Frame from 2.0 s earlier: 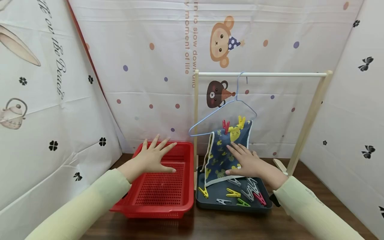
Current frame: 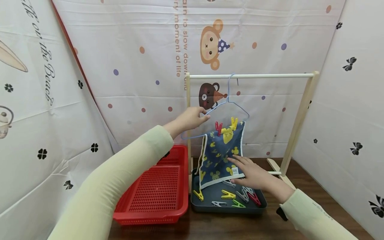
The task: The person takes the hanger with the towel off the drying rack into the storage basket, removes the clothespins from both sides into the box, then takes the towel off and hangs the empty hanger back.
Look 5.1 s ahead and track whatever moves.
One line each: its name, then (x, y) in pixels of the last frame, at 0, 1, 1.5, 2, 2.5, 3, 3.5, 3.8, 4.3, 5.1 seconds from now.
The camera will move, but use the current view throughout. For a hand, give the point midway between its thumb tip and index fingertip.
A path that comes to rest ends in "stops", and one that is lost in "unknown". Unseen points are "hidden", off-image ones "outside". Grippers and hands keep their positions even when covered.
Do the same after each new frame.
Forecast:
light blue wire hanger: (228, 102) (227, 95) (218, 89) (201, 87) (188, 85) (162, 79) (142, 84) (138, 96) (142, 101) (142, 106)
blue towel with yellow pattern: (221, 153) (224, 149) (215, 147) (202, 149) (192, 151) (174, 151) (155, 155) (151, 163) stops
red clothespin: (218, 127) (219, 122) (209, 117) (192, 118) (180, 119) (158, 115) (139, 121) (136, 132) (140, 136) (140, 139)
yellow clothespin: (234, 123) (237, 118) (228, 114) (215, 115) (206, 115) (187, 110) (169, 114) (166, 123) (169, 127) (168, 130)
left hand: (210, 116) (206, 108) (194, 101) (172, 102) (154, 101) (119, 100) (95, 106) (88, 123) (97, 130) (99, 135)
right hand: (230, 173) (232, 172) (232, 167) (231, 164) (231, 164) (230, 164) (228, 165) (222, 164) (206, 158) (177, 140)

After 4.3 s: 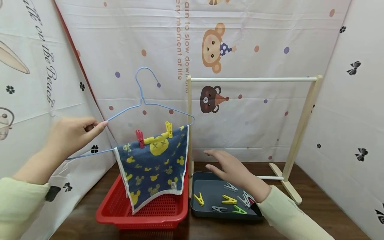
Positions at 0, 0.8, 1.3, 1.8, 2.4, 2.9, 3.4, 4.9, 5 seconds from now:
light blue wire hanger: (143, 103) (143, 109) (144, 111) (143, 112) (145, 113) (146, 115) (148, 117) (145, 119) (145, 120)
blue towel with yellow pattern: (154, 166) (152, 168) (152, 169) (152, 170) (151, 170) (150, 172) (151, 174) (148, 177) (148, 178)
red clothespin: (140, 138) (140, 141) (141, 143) (140, 143) (142, 144) (142, 145) (143, 147) (147, 144) (149, 146)
left hand: (97, 132) (100, 136) (102, 138) (100, 140) (102, 140) (102, 142) (105, 144) (102, 145) (101, 146)
right hand: (206, 161) (178, 142) (157, 134) (142, 136) (137, 140) (136, 144) (138, 147) (141, 144) (143, 146)

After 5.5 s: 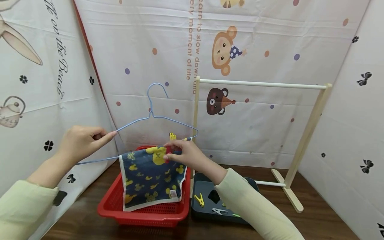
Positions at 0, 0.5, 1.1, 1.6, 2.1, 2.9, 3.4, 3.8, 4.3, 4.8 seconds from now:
red clothespin: (169, 153) (182, 161) (195, 171) (205, 179) (213, 180) (225, 188) (222, 198) (218, 188) (218, 188) (216, 195)
yellow clothespin: (173, 138) (173, 140) (173, 140) (173, 140) (173, 140) (174, 139) (169, 145) (171, 141) stops
right hand: (164, 153) (179, 160) (193, 171) (202, 179) (210, 181) (219, 189) (217, 197) (216, 196) (216, 196) (216, 193)

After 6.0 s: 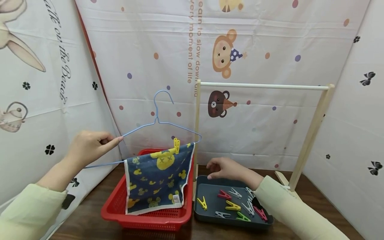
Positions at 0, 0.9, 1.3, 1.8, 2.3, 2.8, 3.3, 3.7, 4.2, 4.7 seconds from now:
right hand: (208, 175) (190, 153) (184, 146) (177, 143) (175, 140) (174, 142) (177, 145) stops

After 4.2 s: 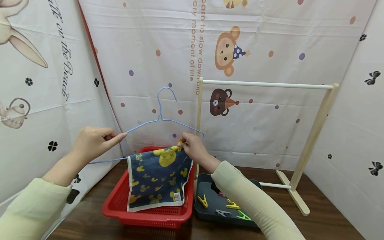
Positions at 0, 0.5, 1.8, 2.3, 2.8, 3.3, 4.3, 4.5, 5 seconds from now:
yellow clothespin: (181, 143) (181, 142) (191, 146) (201, 156) (210, 170) (218, 182) (219, 195) stops
right hand: (178, 145) (179, 144) (188, 147) (200, 157) (208, 171) (216, 181) (217, 200) stops

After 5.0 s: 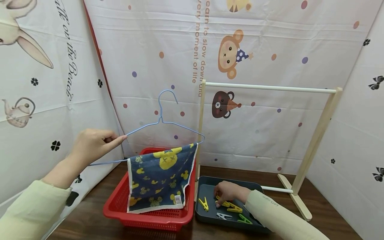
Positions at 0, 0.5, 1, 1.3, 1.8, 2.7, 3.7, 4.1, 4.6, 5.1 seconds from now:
light blue wire hanger: (161, 122) (161, 122) (161, 122) (160, 121) (161, 121) (163, 122) (162, 122) (157, 123) (154, 120) (171, 127)
blue towel with yellow pattern: (161, 178) (161, 178) (161, 178) (161, 178) (160, 179) (161, 178) (159, 180) (160, 184) (160, 177) (161, 165)
left hand: (118, 144) (118, 144) (118, 144) (118, 143) (116, 144) (120, 144) (120, 146) (119, 158) (137, 171) (180, 176)
right hand: (217, 205) (217, 206) (217, 202) (212, 193) (207, 177) (175, 149) (153, 127) (148, 128) (147, 127) (168, 136)

